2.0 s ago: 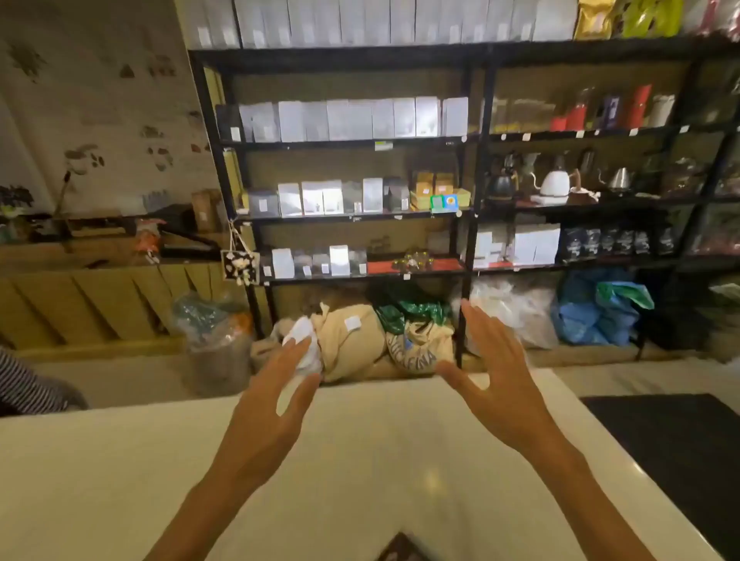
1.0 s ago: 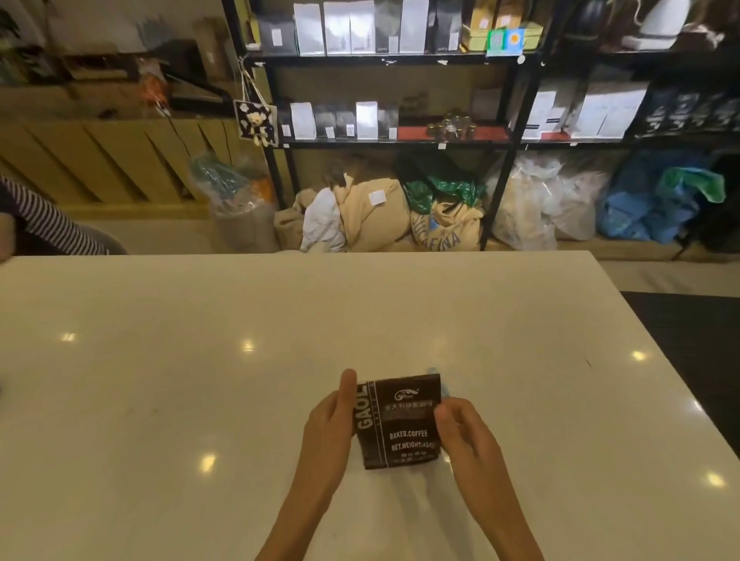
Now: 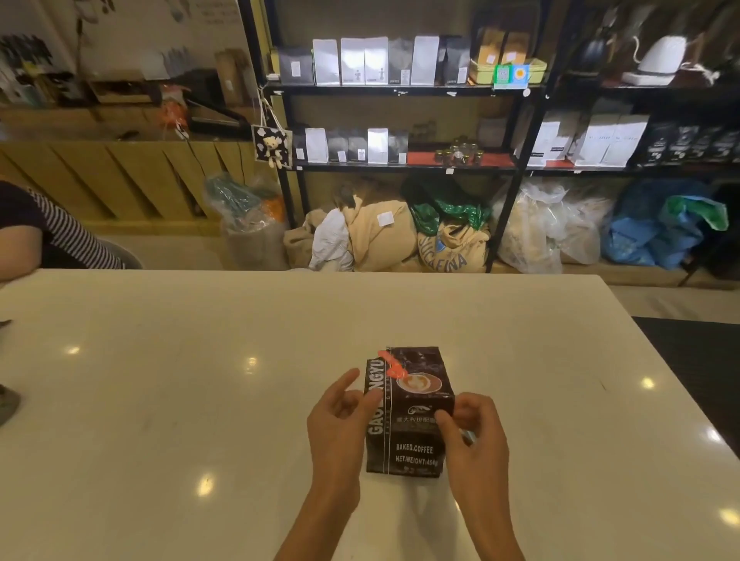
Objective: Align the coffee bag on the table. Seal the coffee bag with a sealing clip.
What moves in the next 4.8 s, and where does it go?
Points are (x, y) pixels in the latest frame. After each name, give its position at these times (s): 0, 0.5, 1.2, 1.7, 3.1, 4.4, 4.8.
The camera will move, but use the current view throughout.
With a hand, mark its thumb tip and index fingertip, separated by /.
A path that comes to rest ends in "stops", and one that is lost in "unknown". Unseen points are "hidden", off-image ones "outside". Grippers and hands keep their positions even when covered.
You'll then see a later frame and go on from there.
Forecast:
dark brown printed coffee bag: (408, 416) (403, 410) (405, 401) (407, 399) (402, 392) (396, 383) (394, 386)
left hand: (376, 392)/(362, 373) (371, 402)/(369, 394) (368, 405)/(371, 392) (376, 382)/(378, 385) (373, 373)/(378, 376) (387, 385)/(386, 341) (368, 366)/(383, 343)
right hand: (441, 414)/(451, 403) (439, 403)/(450, 399) (443, 410)/(450, 386) (436, 392)/(439, 391) (432, 376)/(425, 374) (411, 382)/(416, 360) (421, 374)/(417, 356)

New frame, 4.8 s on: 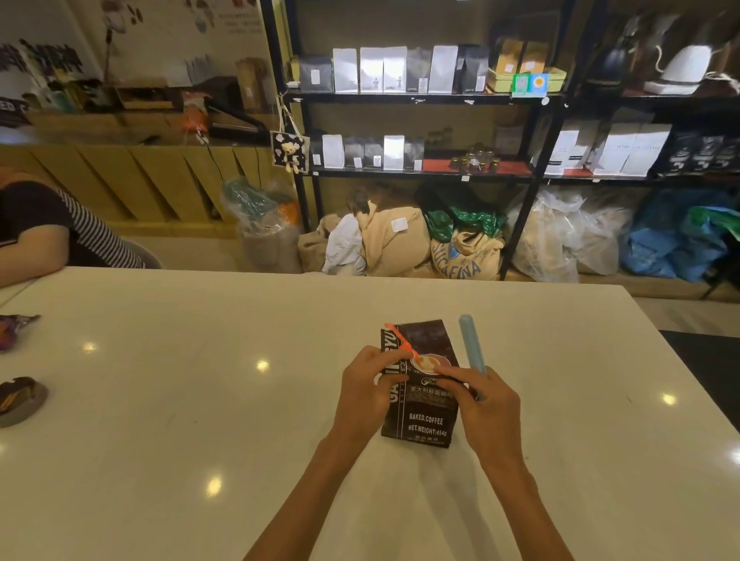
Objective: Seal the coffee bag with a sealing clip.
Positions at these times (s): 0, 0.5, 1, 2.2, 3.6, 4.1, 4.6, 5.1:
dark brown printed coffee bag: (421, 391) (430, 427) (436, 435) (442, 431) (435, 452) (406, 421) (417, 423) (428, 428)
light blue sealing clip: (473, 349) (473, 349) (440, 394) (445, 369) (473, 352) (480, 366) (471, 376) (428, 369)
left hand: (390, 370)/(406, 348) (403, 376)/(419, 368) (415, 369)/(432, 386) (419, 357)/(428, 383) (436, 400)/(418, 362) (386, 380)/(390, 379) (399, 381)/(401, 377) (416, 385)/(414, 375)
right hand: (445, 380)/(442, 362) (450, 384)/(447, 386) (448, 403)/(440, 400) (441, 368)/(435, 363) (476, 374)/(474, 371) (490, 388)/(492, 380) (477, 390)/(477, 383) (434, 380)/(447, 359)

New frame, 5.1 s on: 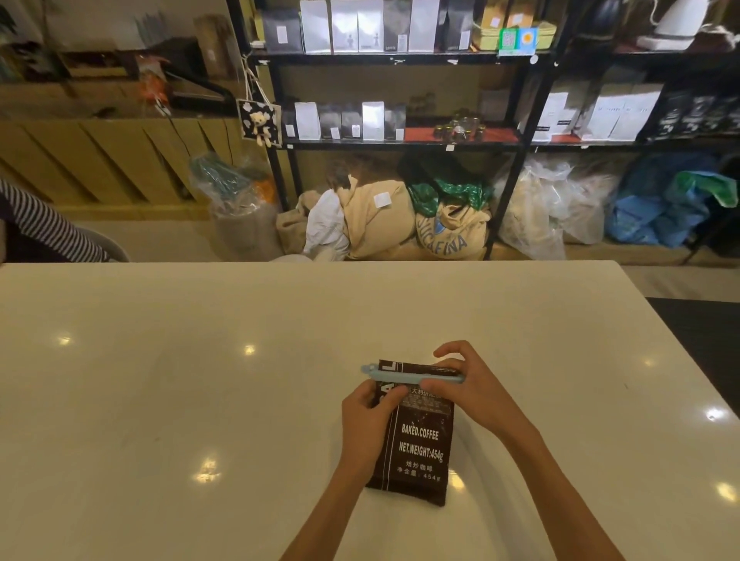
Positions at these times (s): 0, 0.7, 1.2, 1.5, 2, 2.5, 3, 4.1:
dark brown printed coffee bag: (415, 434) (418, 435) (414, 435) (411, 434) (410, 434) (409, 433) (406, 434) (480, 437)
light blue sealing clip: (413, 376) (412, 373) (408, 374) (403, 374) (401, 377) (400, 377) (398, 376) (480, 367)
left hand: (401, 387)/(399, 376) (405, 379)/(399, 369) (396, 371)/(393, 372) (388, 372)/(381, 357) (384, 375)/(382, 370) (383, 374)/(379, 370) (389, 374)/(379, 373) (482, 433)/(457, 402)
right hand: (421, 381)/(435, 356) (418, 381)/(428, 359) (412, 381)/(418, 373) (411, 377)/(414, 368) (410, 378)/(414, 369) (409, 376)/(414, 371) (406, 377)/(415, 366) (546, 417)/(494, 426)

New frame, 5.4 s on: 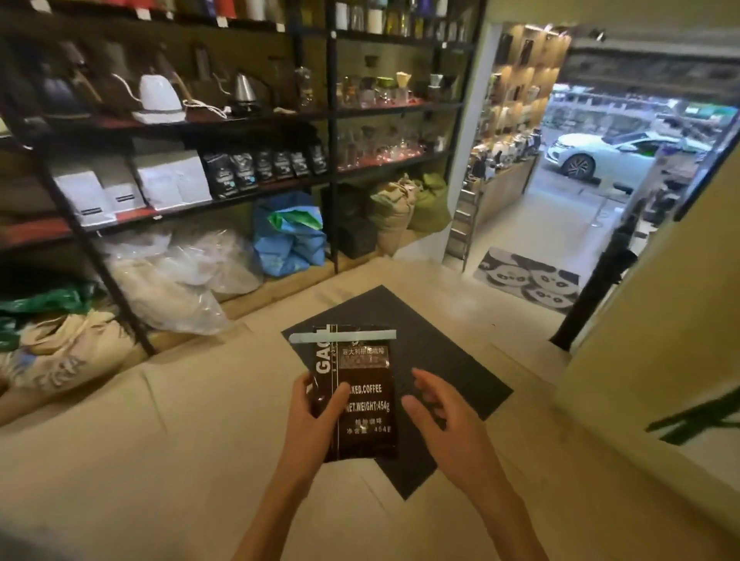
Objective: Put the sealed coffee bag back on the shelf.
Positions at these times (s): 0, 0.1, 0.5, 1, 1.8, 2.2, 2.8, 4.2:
dark brown printed coffee bag: (356, 391) (335, 356) (207, 277) outside outside outside outside outside
light blue sealing clip: (343, 337) (324, 305) (182, 247) outside outside outside outside outside
left hand: (348, 390)/(327, 368) (328, 353)/(309, 340) (202, 278)/(183, 281) outside outside outside outside outside
right hand: (408, 400)/(411, 366) (365, 355)/(370, 327) (218, 275)/(219, 246) (8, 247)/outside outside outside outside outside

